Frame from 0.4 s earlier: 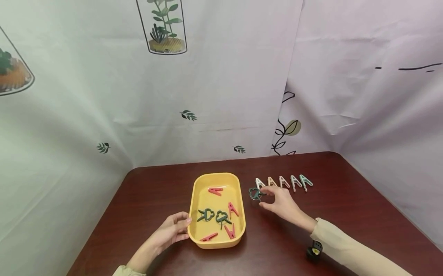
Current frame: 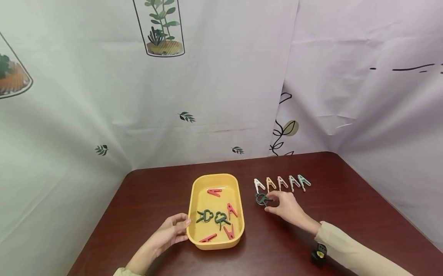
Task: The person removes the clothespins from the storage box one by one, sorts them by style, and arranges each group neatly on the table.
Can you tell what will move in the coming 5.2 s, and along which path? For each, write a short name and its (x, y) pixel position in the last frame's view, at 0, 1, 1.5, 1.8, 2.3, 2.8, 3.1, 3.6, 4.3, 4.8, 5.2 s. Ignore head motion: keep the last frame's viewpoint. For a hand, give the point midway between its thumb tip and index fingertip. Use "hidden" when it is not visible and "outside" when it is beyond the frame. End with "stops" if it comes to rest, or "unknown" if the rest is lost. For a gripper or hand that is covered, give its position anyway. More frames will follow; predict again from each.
dark green round clip: (221, 219) (221, 219) (221, 219) (221, 219) (221, 219) (221, 219) (221, 219) (220, 218) (218, 215) (218, 214) (220, 207)
right hand: (264, 206) (266, 209) (256, 199) (246, 198) (230, 201) (217, 212) (214, 219) (214, 226) (212, 221) (214, 221) (215, 213)

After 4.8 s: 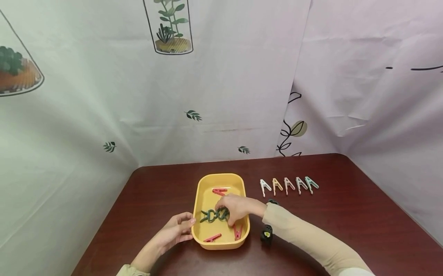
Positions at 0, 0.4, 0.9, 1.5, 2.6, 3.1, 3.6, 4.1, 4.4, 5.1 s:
dark green round clip: (224, 214) (225, 207) (237, 196) (253, 196) (283, 202) (289, 203) stops
right hand: (219, 221) (220, 213) (229, 202) (245, 200) (277, 205) (284, 206) (285, 208) (285, 206) (285, 197) (267, 187)

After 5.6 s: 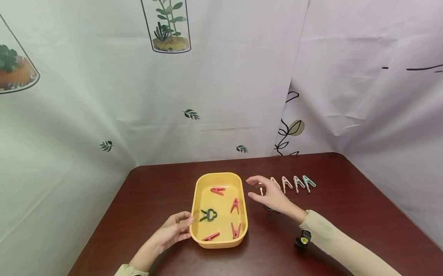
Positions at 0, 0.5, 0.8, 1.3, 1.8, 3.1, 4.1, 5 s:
dark green round clip: (208, 215) (208, 215) (208, 215) (208, 215) (209, 214) (207, 212) (228, 194) (288, 197)
right hand: (245, 190) (228, 197) (218, 201) (211, 213) (207, 215) (203, 216) (225, 199) (287, 200)

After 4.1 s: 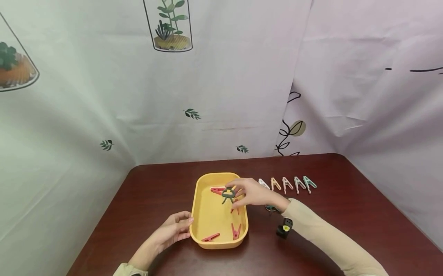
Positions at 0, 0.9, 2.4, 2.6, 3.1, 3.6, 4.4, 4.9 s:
dark green round clip: (228, 195) (289, 198) (305, 204) stops
right hand: (225, 199) (288, 200) (304, 203) (299, 198) (273, 191) (244, 188) (223, 191) (215, 196)

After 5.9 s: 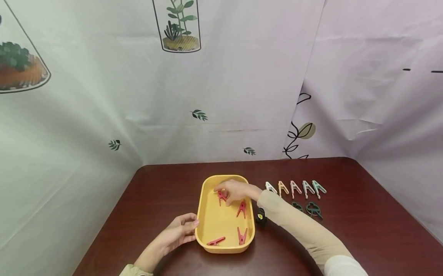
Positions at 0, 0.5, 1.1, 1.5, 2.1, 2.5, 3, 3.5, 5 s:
red clothespin: (222, 196) (224, 194) (234, 193) (250, 193) (270, 197) (280, 201) (289, 208) (291, 228) (289, 236)
right hand: (216, 200) (219, 198) (231, 197) (245, 196) (265, 200) (276, 203) (285, 211) (286, 230) (251, 203)

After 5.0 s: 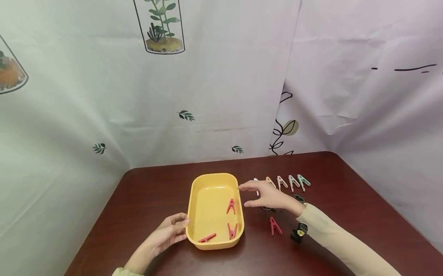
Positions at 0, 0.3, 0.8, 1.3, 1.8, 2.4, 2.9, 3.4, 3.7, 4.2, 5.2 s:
red clothespin: (231, 205) (231, 205) (231, 205) (231, 205) (230, 206) (216, 205) (215, 205) (215, 206) (217, 208) (216, 209) (229, 202)
right hand: (238, 199) (228, 201) (222, 206) (222, 210) (222, 212) (209, 207) (210, 211) (210, 211) (210, 213) (211, 213) (226, 206)

